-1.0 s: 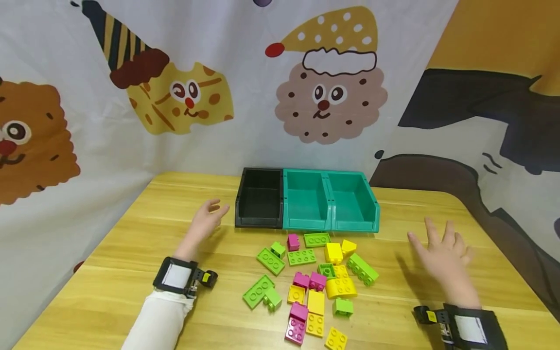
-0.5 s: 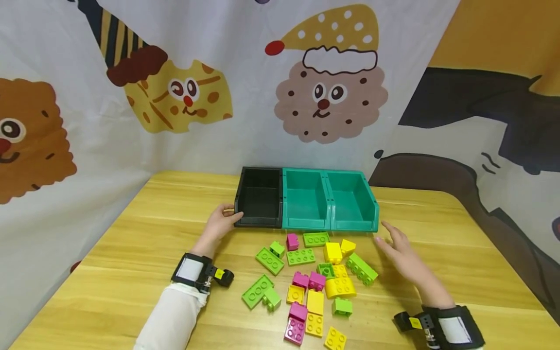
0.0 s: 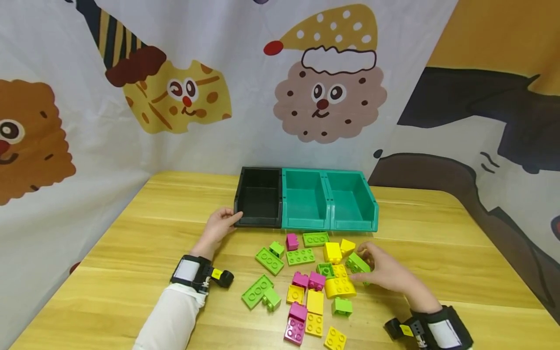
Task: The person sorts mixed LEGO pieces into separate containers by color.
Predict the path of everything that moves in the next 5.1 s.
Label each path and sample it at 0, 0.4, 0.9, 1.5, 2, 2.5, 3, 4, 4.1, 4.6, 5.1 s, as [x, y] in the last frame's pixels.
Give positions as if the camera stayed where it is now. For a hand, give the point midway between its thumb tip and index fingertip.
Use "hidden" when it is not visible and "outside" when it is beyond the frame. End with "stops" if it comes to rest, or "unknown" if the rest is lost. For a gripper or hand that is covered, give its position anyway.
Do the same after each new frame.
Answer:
long lime green brick: [360, 265] [359, 265] [362, 263] [369, 227] [348, 199] [339, 206] [339, 208] stops
right hand: [357, 266] [355, 271] [360, 270] [368, 231] [352, 200] [341, 202] [338, 205] [355, 239] [353, 243] [343, 252] [346, 253]

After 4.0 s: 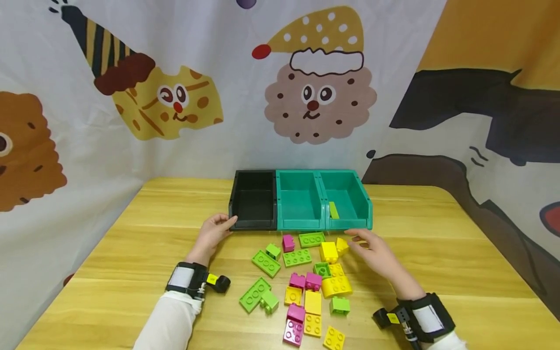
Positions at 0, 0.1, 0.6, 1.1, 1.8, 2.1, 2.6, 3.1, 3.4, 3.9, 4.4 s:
yellow triangular brick: [341, 245] [341, 245] [342, 247] [344, 248] [347, 247] [347, 246] [346, 245] [341, 231] [334, 213] [311, 206] [298, 211]
right hand: [350, 237] [348, 241] [339, 251] [341, 251] [344, 248] [344, 248] [345, 245] [342, 229] [334, 213] [311, 206] [298, 211]

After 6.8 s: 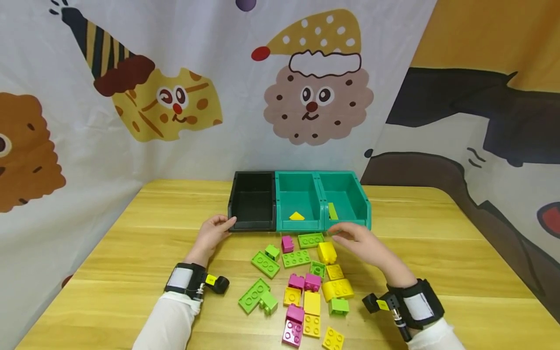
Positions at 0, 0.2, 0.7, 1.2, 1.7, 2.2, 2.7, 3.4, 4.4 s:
tall yellow brick: [327, 253] [327, 253] [326, 253] [325, 251] [325, 252] [325, 252] [326, 240] [306, 205] [293, 204]
right hand: [334, 236] [336, 244] [331, 251] [328, 253] [327, 254] [328, 253] [329, 241] [308, 204] [295, 201]

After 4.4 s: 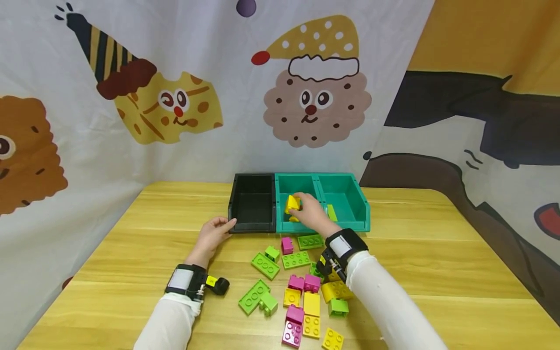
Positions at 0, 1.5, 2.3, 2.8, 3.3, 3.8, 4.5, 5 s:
right hand: [294, 203] [291, 208] [321, 221] [330, 239] [330, 259] [331, 273] stops

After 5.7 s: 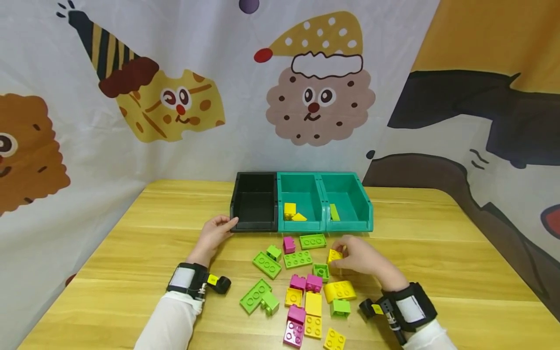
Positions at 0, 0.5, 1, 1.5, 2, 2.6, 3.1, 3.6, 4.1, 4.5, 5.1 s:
small yellow square piece: [334, 256] [326, 219] [308, 208] [300, 210] [300, 213] [307, 212] stops
right hand: [334, 261] [326, 223] [308, 209] [302, 212] [300, 211] [317, 201] [330, 222] [334, 244] [339, 285] [342, 291] [346, 296]

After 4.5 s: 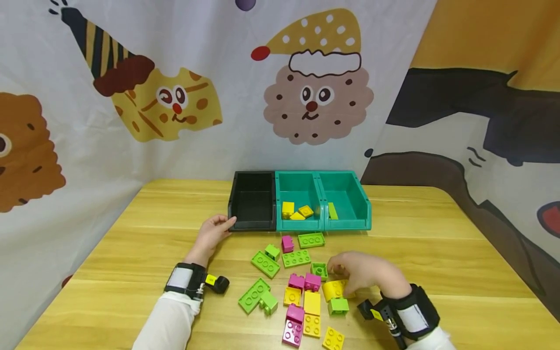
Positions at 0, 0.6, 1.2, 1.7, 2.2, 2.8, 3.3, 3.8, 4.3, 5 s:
rounded yellow brick: [336, 289] [335, 288] [336, 282] [334, 274] [315, 227] [302, 213] [297, 209] [295, 207] [296, 204] [301, 208]
right hand: [341, 289] [345, 294] [341, 288] [339, 277] [318, 229] [303, 210] [302, 212] [302, 210] [301, 207] [322, 228]

